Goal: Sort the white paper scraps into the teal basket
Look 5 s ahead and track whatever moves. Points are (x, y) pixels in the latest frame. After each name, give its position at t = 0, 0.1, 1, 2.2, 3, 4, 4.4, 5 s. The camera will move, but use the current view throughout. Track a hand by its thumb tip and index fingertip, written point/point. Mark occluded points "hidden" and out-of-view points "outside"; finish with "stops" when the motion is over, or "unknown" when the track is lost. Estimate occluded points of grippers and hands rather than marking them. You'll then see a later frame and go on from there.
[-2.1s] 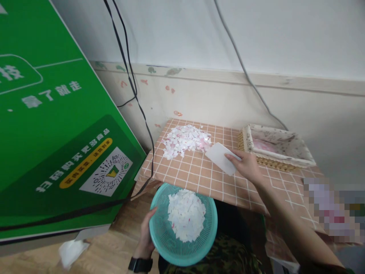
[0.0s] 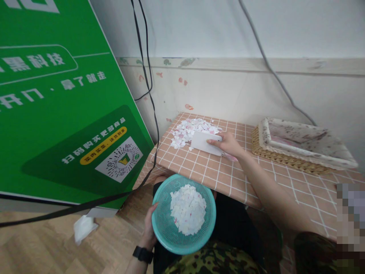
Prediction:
teal plastic basket: (184, 214) (184, 214) (185, 207) (184, 206) (187, 209) stops
white plastic scraper: (206, 143) (207, 142) (202, 146) (200, 142) (197, 136) (196, 142) (202, 137) (209, 140)
small clump of white paper scraps: hidden hidden hidden hidden (187, 150) (189, 154) (195, 149) (200, 155)
left hand: (160, 205)/(163, 204) (161, 205)/(164, 204) (158, 204)/(164, 197) (157, 195)/(161, 194) (162, 200)/(166, 201) stops
right hand: (208, 141)/(212, 144) (209, 140)/(213, 144) (204, 146)/(206, 145) (202, 141)/(204, 142) (199, 135)/(204, 136) (200, 140)/(201, 141) (205, 136)/(209, 137) (209, 139)/(212, 139)

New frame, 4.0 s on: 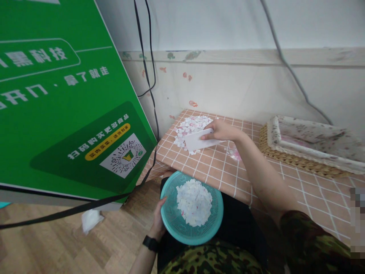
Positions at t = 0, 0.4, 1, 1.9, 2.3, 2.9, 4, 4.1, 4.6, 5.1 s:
white plastic scraper: (200, 140) (207, 136) (214, 139) (213, 136) (214, 138) (209, 136) (212, 139) (212, 139) (208, 138) (214, 138)
small clump of white paper scraps: (193, 152) (199, 148) (205, 154) stops
right hand: (204, 138)/(206, 139) (210, 134)/(214, 135) (214, 137)/(218, 137) (215, 135)/(216, 134) (215, 136)/(218, 136) (211, 135)/(214, 135) (212, 136)/(213, 136) (212, 137)/(214, 136) (210, 137)/(212, 137) (215, 136)/(217, 136)

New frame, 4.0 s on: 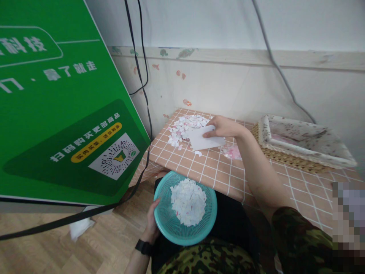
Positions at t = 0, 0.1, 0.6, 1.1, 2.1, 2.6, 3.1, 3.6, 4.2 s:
white plastic scraper: (205, 138) (205, 138) (202, 138) (207, 137) (201, 136) (208, 140) (212, 145) (208, 149) (199, 150)
right hand: (205, 136)/(207, 135) (205, 136)/(207, 136) (204, 136)/(206, 136) (208, 136)/(210, 135) (204, 136)/(206, 135) (210, 138)/(211, 137) (218, 146)/(216, 145) (213, 149)/(213, 149) (204, 150)/(205, 150)

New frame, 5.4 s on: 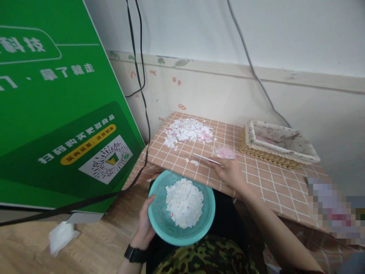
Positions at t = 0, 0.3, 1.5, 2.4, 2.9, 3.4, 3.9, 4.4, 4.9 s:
white plastic scraper: (208, 160) (201, 168) (184, 144) (181, 144) (180, 144) (184, 143) (187, 144) (193, 147) (203, 155)
right hand: (211, 163)/(206, 160) (206, 171)/(199, 167) (188, 146)/(188, 146) (186, 143)/(189, 146) (184, 143)/(188, 147) (188, 141)/(193, 144) (191, 142)/(197, 145) (196, 145)/(201, 148) (208, 156)/(207, 157)

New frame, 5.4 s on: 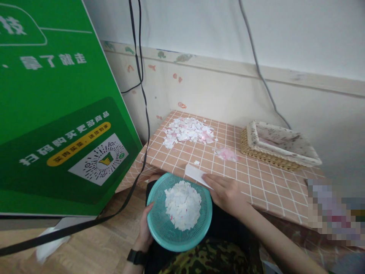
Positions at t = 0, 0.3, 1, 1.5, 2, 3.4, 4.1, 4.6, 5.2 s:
teal plastic basket: (180, 211) (179, 211) (179, 211) (179, 212) (179, 211) (178, 212) (179, 214) (187, 215) (187, 216)
white plastic scraper: (198, 176) (207, 173) (223, 166) (223, 164) (220, 158) (220, 166) (231, 165) (231, 162) (229, 158)
left hand: (154, 204)/(158, 203) (155, 205)/(157, 203) (154, 204)/(157, 202) (155, 204)/(158, 202) (155, 205)/(157, 202) (154, 205)/(156, 202) (156, 206)/(159, 202) (163, 202)/(166, 199) (163, 203)/(166, 200)
right hand: (210, 188)/(201, 179) (217, 184)/(208, 175) (228, 172)/(222, 168) (229, 171)/(224, 169) (226, 163)/(226, 166) (224, 167)/(224, 172) (236, 169)/(234, 169) (236, 166)/(234, 169) (234, 160)/(233, 163)

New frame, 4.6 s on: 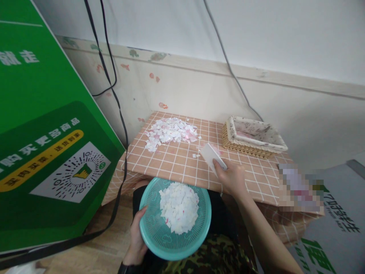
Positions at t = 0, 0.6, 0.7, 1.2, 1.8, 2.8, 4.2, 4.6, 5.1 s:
white plastic scraper: (213, 158) (210, 154) (209, 153) (212, 159) (202, 181) (207, 174) (212, 195) stops
right hand: (217, 161)/(216, 164) (215, 156)/(215, 159) (215, 156)/(215, 160) (216, 161)/(214, 158) (211, 184)/(207, 185) (215, 177)/(213, 177) (194, 174)/(191, 171) (194, 173)/(194, 173) (195, 168)/(192, 168)

